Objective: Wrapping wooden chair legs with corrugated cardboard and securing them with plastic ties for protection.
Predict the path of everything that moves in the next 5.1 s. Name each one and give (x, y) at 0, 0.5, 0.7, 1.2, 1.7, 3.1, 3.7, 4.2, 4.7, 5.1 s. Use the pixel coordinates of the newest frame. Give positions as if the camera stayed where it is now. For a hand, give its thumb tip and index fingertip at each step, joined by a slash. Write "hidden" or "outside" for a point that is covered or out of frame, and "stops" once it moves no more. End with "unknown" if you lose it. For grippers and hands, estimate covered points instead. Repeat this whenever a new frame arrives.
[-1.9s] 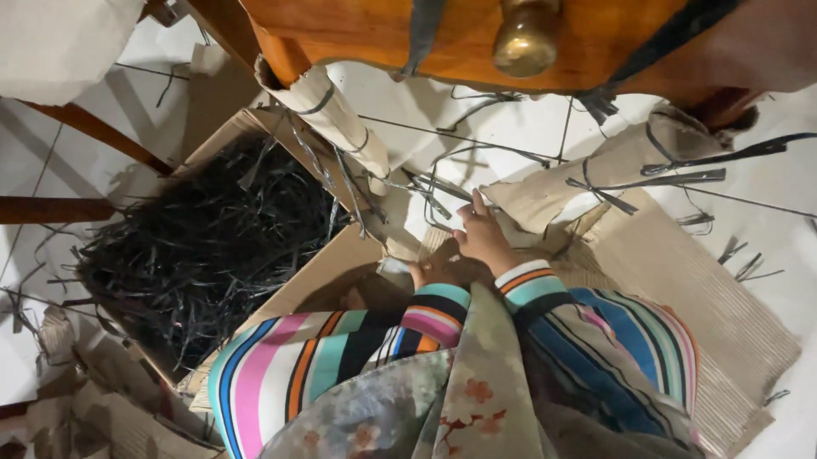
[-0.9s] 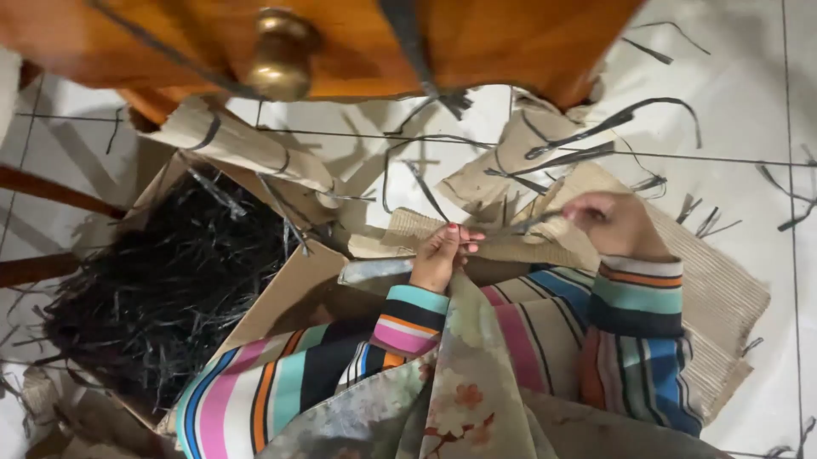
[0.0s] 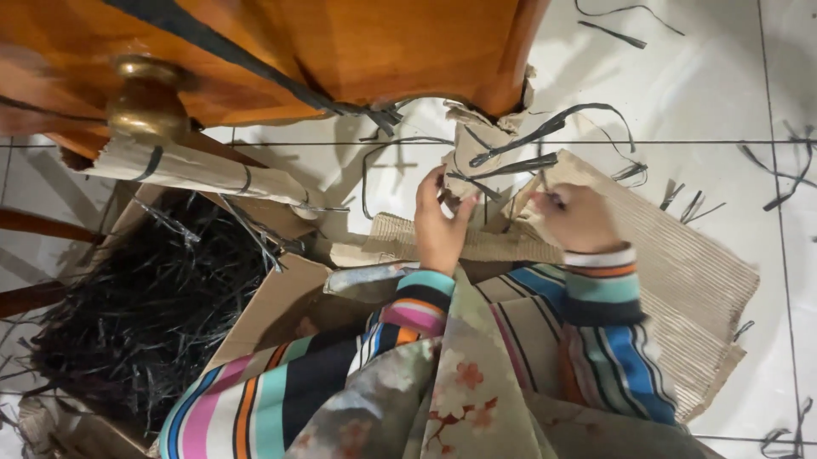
black plastic tie: (508, 204) (483, 216) (481, 207) (480, 199) (473, 201) (510, 185) (477, 195) (446, 184) (444, 184) (457, 208)
left hand: (471, 198)/(440, 170) (468, 193)/(445, 165) (472, 192)/(445, 164) (463, 182)/(449, 155) (467, 188)/(451, 155) (461, 183)/(449, 154) (464, 182)/(450, 153) (428, 154)/(440, 136) (424, 203)/(434, 190) (458, 205)/(470, 198)
right hand: (530, 202)/(539, 214) (470, 188)/(481, 183) (473, 179)/(487, 184) (474, 164)/(487, 163) (476, 154)/(476, 163) (529, 141)/(543, 148) (482, 168)/(489, 161) (462, 179)/(470, 151) stops

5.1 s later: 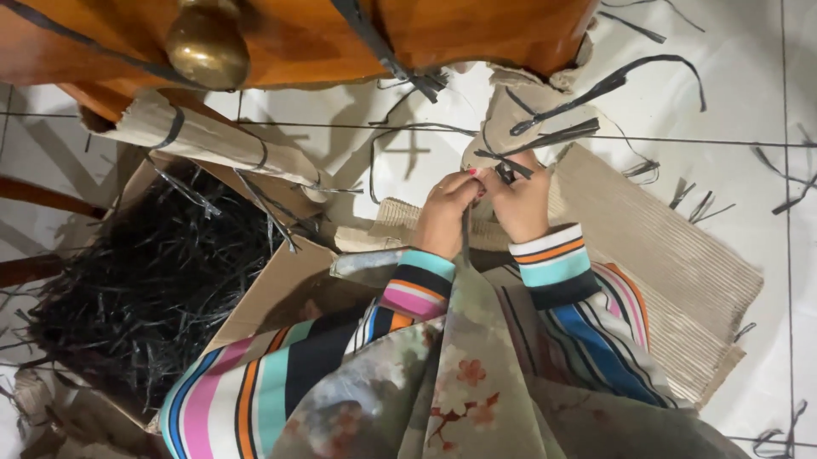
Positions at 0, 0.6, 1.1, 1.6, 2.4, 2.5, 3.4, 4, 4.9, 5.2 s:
black plastic tie: (470, 198) (494, 183) (484, 187) (492, 183) (496, 185) (495, 186) (494, 176) stops
left hand: (471, 195)/(484, 188) (485, 195)/(494, 180) (486, 194)/(490, 189) (473, 205)/(488, 191) (482, 184)/(490, 175) (483, 182)/(491, 175) (481, 184)/(490, 181) (489, 186)/(493, 172) (489, 188)/(490, 181) (489, 187)/(488, 180)
right hand: (481, 168)/(490, 145) (509, 192)/(505, 176) (482, 195)/(480, 179) (492, 194)/(495, 189) (502, 190)/(500, 184) (502, 191)/(499, 184) (495, 175)/(498, 166) (500, 176)/(505, 162) (502, 182)/(511, 169) (500, 180)/(513, 169)

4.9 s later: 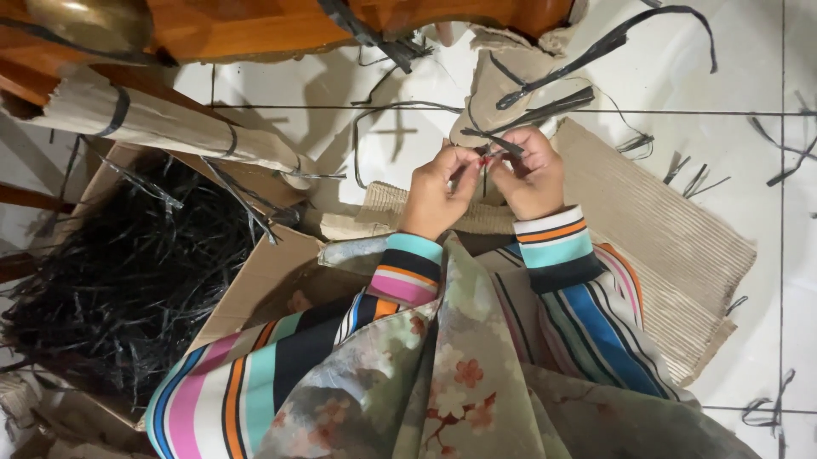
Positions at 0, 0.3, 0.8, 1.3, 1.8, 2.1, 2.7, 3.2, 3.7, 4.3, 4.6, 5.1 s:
black plastic tie: (485, 156) (485, 153) (485, 151) (477, 153) (471, 154) (468, 154) (470, 154) (465, 160) (461, 165) (466, 153) (467, 147) (461, 145)
left hand: (478, 166)/(478, 158) (477, 166)/(476, 158) (478, 160)/(475, 159) (466, 166)/(460, 169) (461, 163)/(463, 150) (461, 164)/(454, 151) (466, 160)/(464, 153) (453, 171)/(472, 176) (414, 176)/(418, 167) (456, 156)/(465, 166) (446, 150)/(467, 155) (435, 153)/(455, 167)
right hand: (491, 159)/(500, 145) (489, 157)/(503, 145) (486, 155)/(501, 142) (479, 161)/(489, 157) (473, 160)/(488, 158) (478, 159)/(494, 155) (476, 161)/(492, 158) (474, 165)/(489, 164) (476, 163)/(491, 161) (477, 158)/(491, 155) (498, 152)/(510, 149) (504, 120)/(512, 114)

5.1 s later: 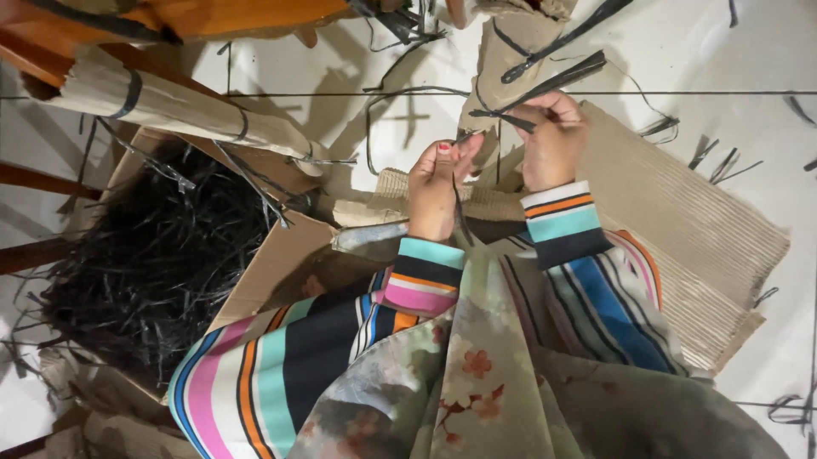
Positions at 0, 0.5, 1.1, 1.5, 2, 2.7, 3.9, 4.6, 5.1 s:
black plastic tie: (470, 135) (469, 134) (479, 133) (489, 143) (490, 143) (494, 140) (486, 136) stops
left hand: (443, 143)/(463, 157) (447, 122)/(474, 133) (478, 143)/(472, 131) (478, 141)/(472, 134) (486, 144)/(481, 133) (492, 143)/(484, 136) (482, 147)/(477, 139) stops
right hand: (514, 108)/(523, 102) (514, 110)/(514, 100) (514, 111)/(518, 105) (497, 158)/(503, 148) (485, 160)/(490, 158) (491, 153)/(500, 137) (499, 141)/(494, 131) (500, 140)/(500, 134) (490, 139)/(490, 141)

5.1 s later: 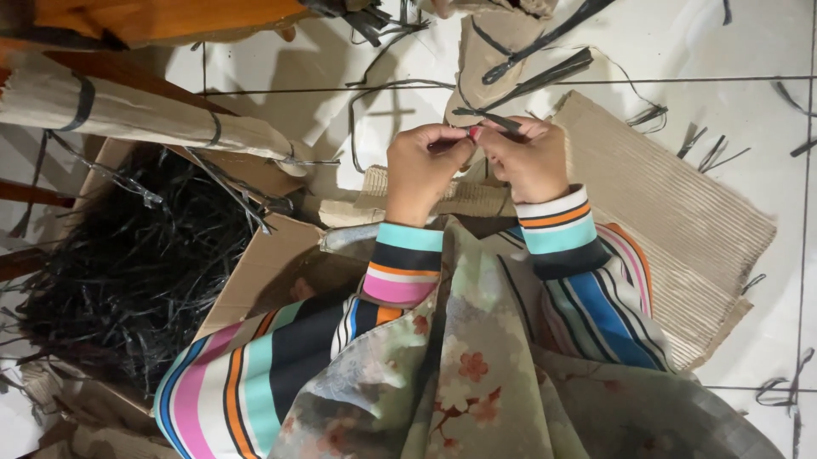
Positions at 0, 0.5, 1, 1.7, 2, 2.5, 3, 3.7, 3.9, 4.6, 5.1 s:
black plastic tie: (368, 91) (368, 91) (368, 91) (368, 91) (368, 91) (368, 91) (368, 91) (368, 91) (368, 91) (368, 91) (427, 172)
left hand: (471, 143)/(468, 134) (470, 142)/(465, 137) (467, 137)/(467, 130) (436, 139)/(445, 138) (428, 139)/(445, 140) (434, 239)/(424, 214) (429, 238)/(427, 228) (422, 233)/(427, 228) (420, 228)/(422, 220) (374, 198)/(375, 184) (417, 204)/(410, 167)
right hand: (479, 133)/(479, 135) (483, 130)/(489, 118) (486, 139)/(487, 116) (495, 136)/(492, 135) (494, 120)/(491, 114) (443, 200)/(440, 193) (441, 215)/(425, 210) (420, 208)/(406, 200) (412, 200)/(406, 195) (371, 193)/(363, 185) (437, 228)/(423, 234)

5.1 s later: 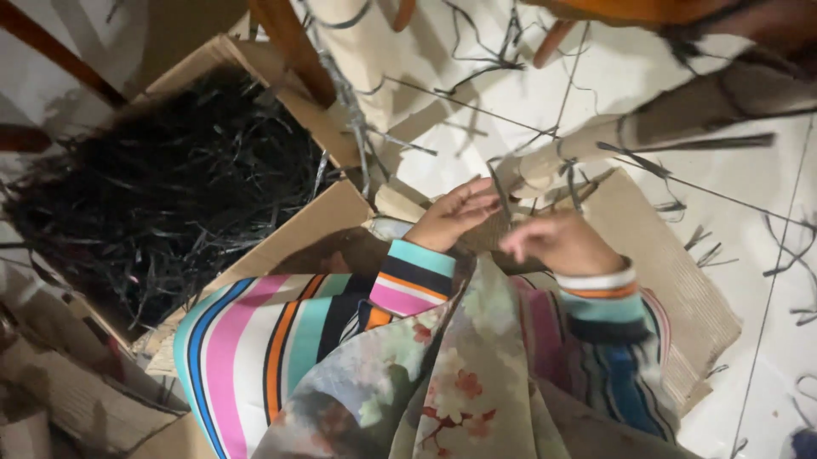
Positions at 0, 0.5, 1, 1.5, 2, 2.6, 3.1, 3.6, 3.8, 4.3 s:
black plastic tie: (500, 194) (543, 194) (574, 215) (542, 208) (544, 211) (537, 197) (580, 173) (553, 195) (546, 200) (559, 207)
left hand: (487, 219)/(489, 184) (548, 247)/(566, 224) (598, 255)/(602, 233) (547, 213)/(549, 208) (546, 207)/(545, 205) (533, 193)/(535, 190) (530, 187)/(536, 181) (553, 209)/(556, 176) (555, 205)/(554, 175) (565, 191)/(566, 176)
right hand: (516, 245)/(504, 246) (601, 282)/(594, 282) (614, 274)/(606, 266) (612, 211)/(623, 190) (574, 213)/(576, 223) (552, 210)/(555, 202) (613, 179)/(612, 185) (565, 184)/(566, 191) (543, 199)/(548, 200) (552, 175)/(549, 170)

